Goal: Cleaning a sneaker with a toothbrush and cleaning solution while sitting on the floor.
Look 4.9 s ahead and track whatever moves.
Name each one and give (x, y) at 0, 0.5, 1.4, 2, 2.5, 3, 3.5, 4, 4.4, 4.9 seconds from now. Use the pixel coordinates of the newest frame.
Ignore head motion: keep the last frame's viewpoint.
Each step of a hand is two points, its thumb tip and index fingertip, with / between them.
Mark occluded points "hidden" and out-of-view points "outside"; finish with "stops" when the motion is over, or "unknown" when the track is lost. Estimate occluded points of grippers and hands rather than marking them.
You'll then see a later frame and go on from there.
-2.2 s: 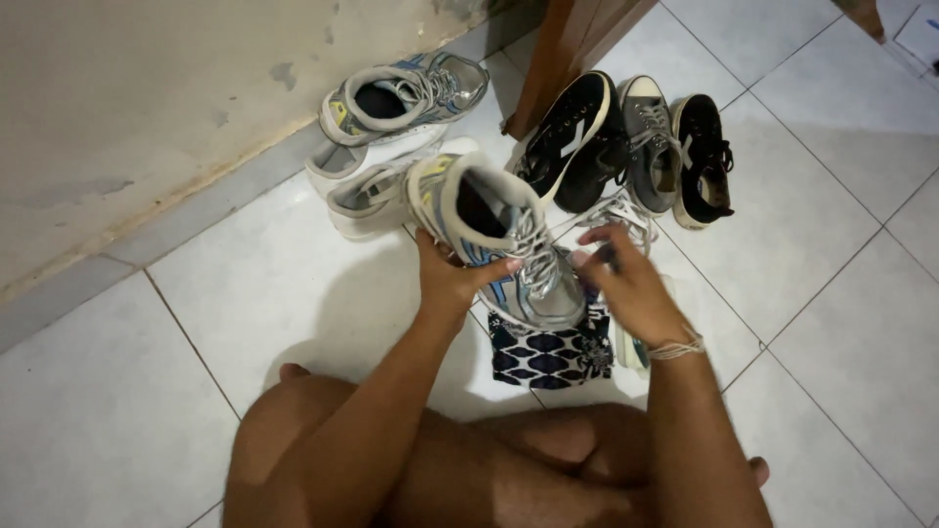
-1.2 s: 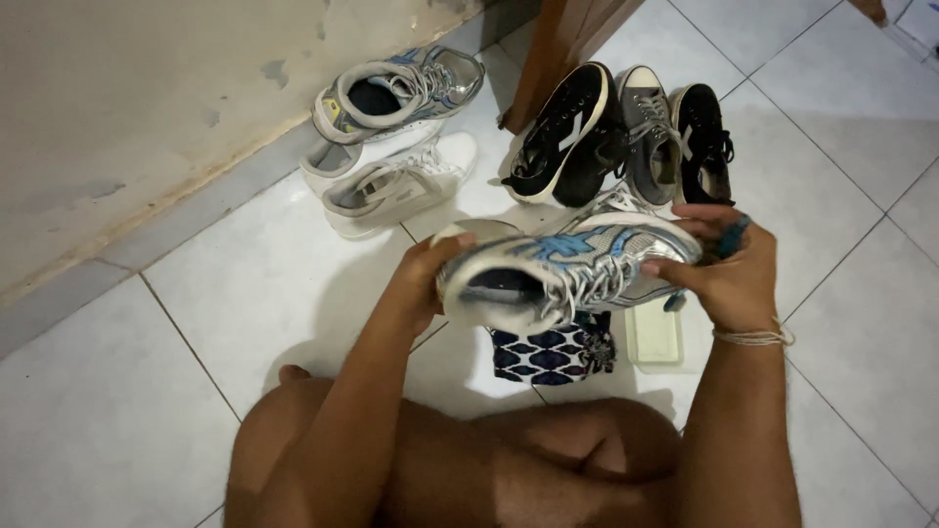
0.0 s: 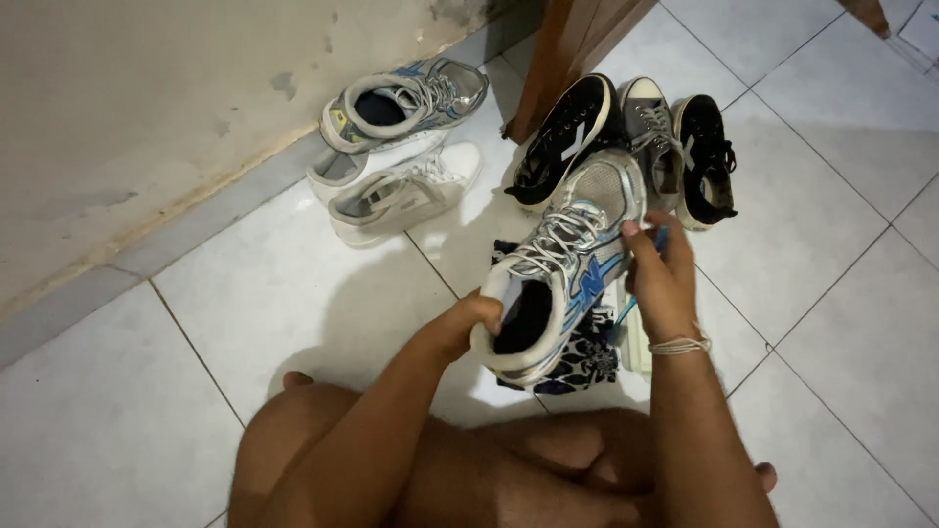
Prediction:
silver and blue running sneaker: (565, 267) (539, 259) (521, 222) (521, 227) (552, 217) (562, 207) (522, 229) (457, 217) (483, 189) (461, 244)
blue toothbrush: (640, 279) hidden hidden hidden (607, 323) (628, 341) stops
left hand: (497, 327)/(511, 313) (476, 327)/(486, 318) (483, 303)/(475, 252) (536, 287)/(519, 269) (616, 332)/(623, 321) (548, 300)/(560, 250) (472, 252)/(502, 262) (351, 248)/(389, 248) (349, 267)/(371, 268) (387, 206)/(369, 190)
right hand: (630, 222)/(641, 216) (605, 218)/(588, 220) (493, 291)/(546, 242) (528, 306)/(555, 245) (540, 297)/(569, 239) (560, 280)/(586, 235) (524, 280)/(542, 249) (480, 256)/(488, 250) (486, 210)/(490, 216) (477, 283)/(486, 270)

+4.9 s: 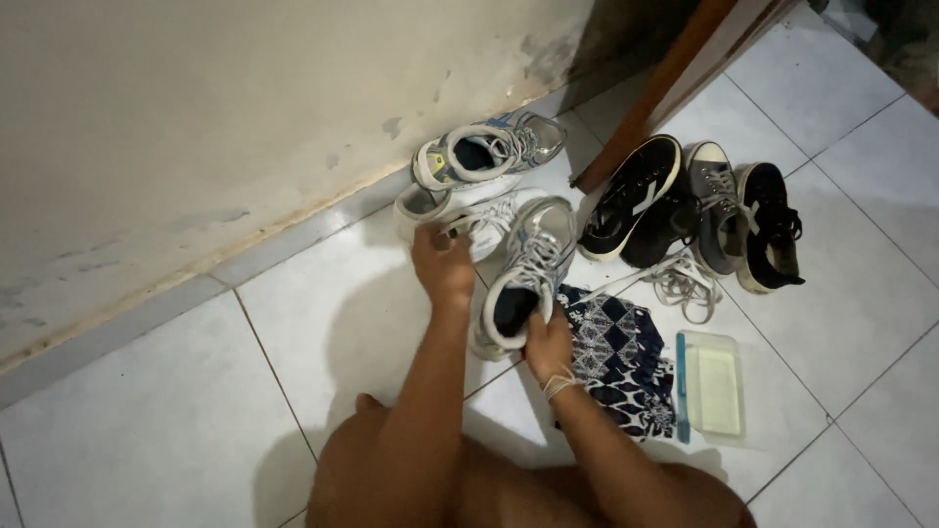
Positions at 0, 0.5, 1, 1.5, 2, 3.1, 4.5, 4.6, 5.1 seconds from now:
silver and blue running sneaker: (525, 274) (529, 284) (606, 319) (600, 330) (500, 176) (487, 168) stops
silver and blue running sneaker: (489, 150) (497, 144) (535, 198) (540, 301) (571, 279) (581, 284) (548, 313) stops
blue toothbrush: (682, 386) (682, 386) (682, 386) (682, 386) (682, 386) (682, 386) (673, 339) (676, 338) (665, 332)
left hand: (462, 234)/(446, 218) (461, 140)/(462, 157) (484, 265)/(484, 253) (532, 375)/(534, 375) (513, 386)/(508, 397) (527, 384)/(519, 394) (528, 345)/(506, 331) stops
right hand: (535, 312)/(542, 301) (536, 322)/(538, 316) (627, 378)/(613, 365) (621, 402)/(610, 376) (508, 206)/(510, 208) (522, 283)/(535, 272) (664, 352)/(667, 359) (666, 354)/(669, 359) (664, 347)/(673, 352)

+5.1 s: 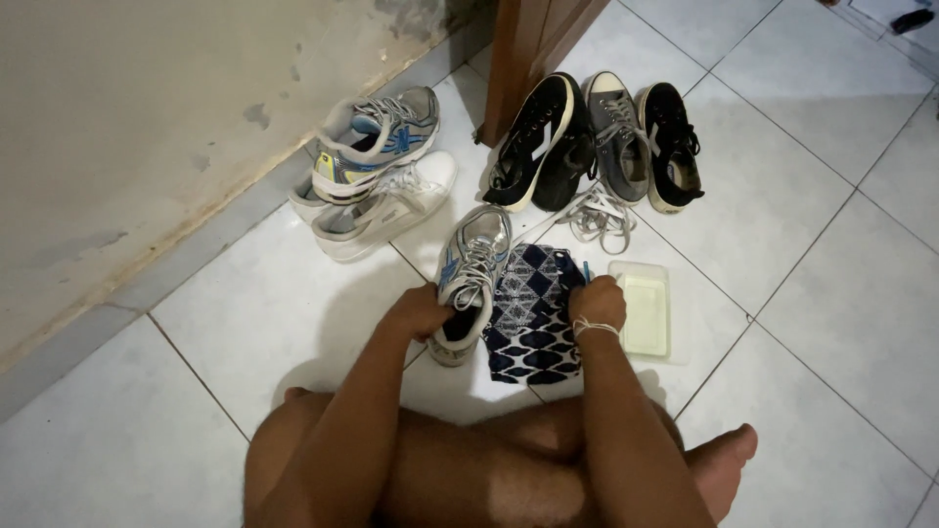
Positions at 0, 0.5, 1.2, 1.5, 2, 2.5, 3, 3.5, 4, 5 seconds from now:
silver and blue running sneaker: (471, 282) (466, 284) (459, 250) (460, 241) (458, 237) (456, 236) (455, 233) (458, 234) (492, 240) (484, 273)
blue toothbrush: (588, 274) (588, 264) (624, 250) (639, 262) (652, 304) (655, 295) (648, 299) (667, 271) (519, 257) (530, 232)
left hand: (452, 318)/(436, 303) (435, 309)/(429, 300) (421, 287)/(430, 286) (423, 286)/(432, 284) (424, 284)/(433, 280) (422, 279)/(432, 273) (424, 279)/(432, 269) (423, 275)/(431, 270) (458, 290)/(461, 285) (447, 272)/(473, 266)
right hand: (589, 289)/(598, 292) (583, 274)/(588, 273) (641, 274)/(646, 272) (656, 301)/(649, 284) (673, 329)/(668, 319) (678, 325)/(681, 329) (668, 313)/(678, 329) (682, 300)/(685, 299) (468, 297)/(513, 249) (543, 317)/(528, 256)

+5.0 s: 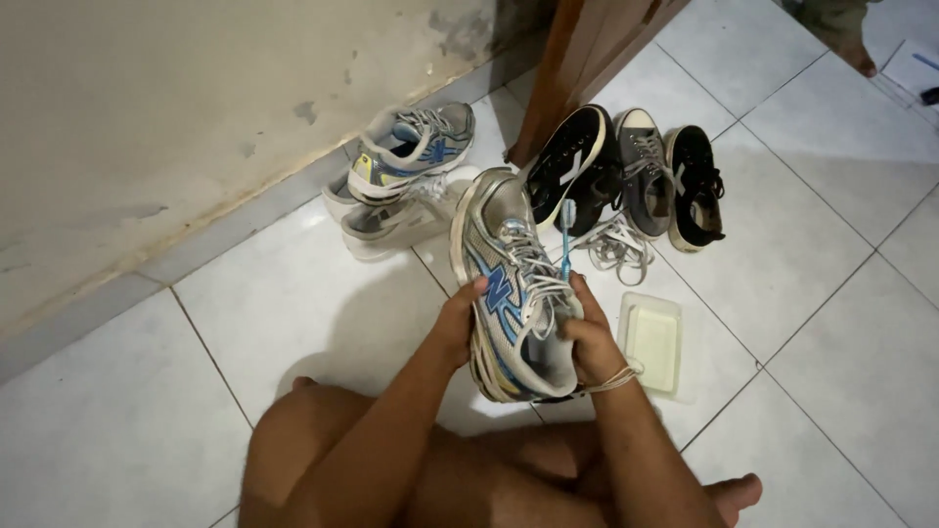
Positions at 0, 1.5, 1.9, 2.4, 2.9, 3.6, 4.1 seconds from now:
silver and blue running sneaker: (514, 286) (530, 301) (529, 302) (527, 299) (527, 300) (526, 298) (528, 307)
blue toothbrush: (566, 252) (572, 320) (580, 293) (575, 320) (558, 337) (568, 335) (580, 340)
left hand: (478, 281)/(501, 279) (494, 276)/(512, 268) (498, 276)/(521, 265) (498, 272)/(518, 264) (493, 273)/(520, 268) (500, 264)/(509, 266) (504, 275)/(527, 265)
right hand: (568, 337)/(559, 275) (591, 317)/(585, 312) (601, 311)/(600, 309) (606, 324)/(598, 323) (598, 330)/(593, 327) (600, 326)/(594, 322) (612, 332)/(609, 327)

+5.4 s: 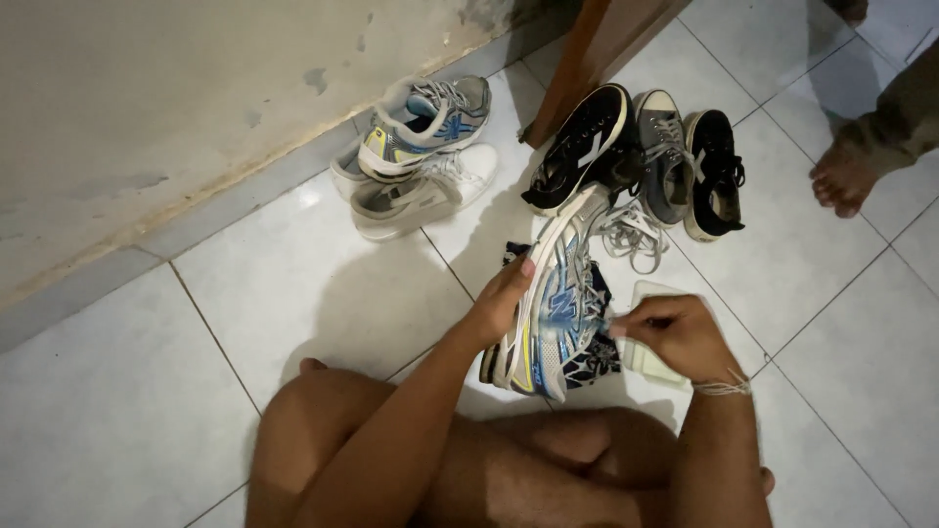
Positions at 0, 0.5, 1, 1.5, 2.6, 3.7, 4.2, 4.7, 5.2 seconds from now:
blue toothbrush: (587, 324) (592, 310) (591, 302) (592, 300) (591, 313) (594, 304) (605, 285) (595, 298) (593, 297)
left hand: (527, 262)/(543, 251) (518, 266)/(540, 257) (515, 266)/(542, 265) (518, 260)/(528, 261) (518, 265)/(538, 262) (520, 266)/(539, 270) stops
right hand: (620, 333)/(622, 327) (624, 325)/(625, 324) (620, 321)/(623, 318) (621, 318)/(625, 318) (625, 323)/(628, 319) (628, 319)/(631, 315) (635, 310)/(637, 307) (628, 315)/(630, 310) (627, 315)/(629, 309)

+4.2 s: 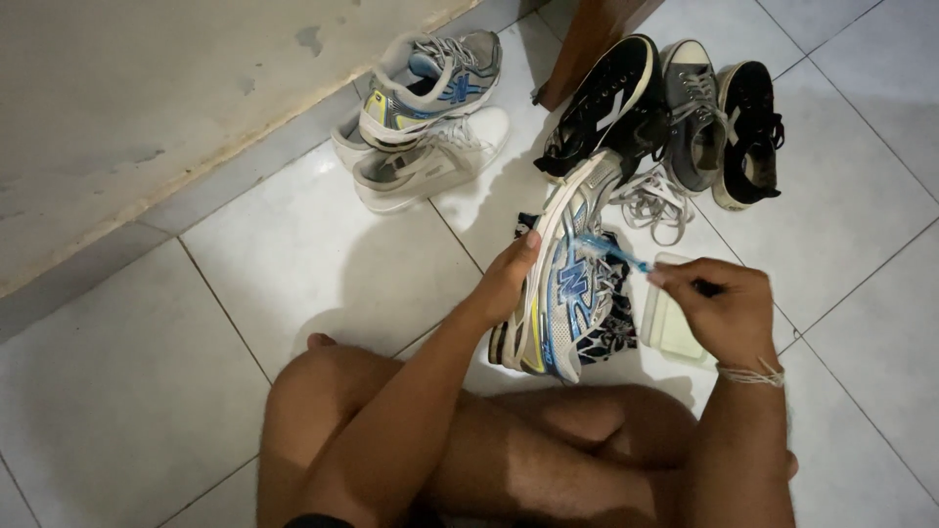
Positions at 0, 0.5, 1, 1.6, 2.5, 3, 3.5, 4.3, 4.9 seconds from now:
blue toothbrush: (622, 255) (611, 269) (608, 269) (612, 261) (608, 263) (612, 260) (614, 260) (609, 261) (603, 298)
right hand: (653, 282)/(656, 279) (646, 288)/(648, 282) (645, 288)/(647, 281) (651, 281)/(655, 278) (645, 282)/(650, 278) (649, 280)/(656, 275) (650, 277)/(655, 272) (644, 283)/(648, 278) (638, 300)/(633, 299)

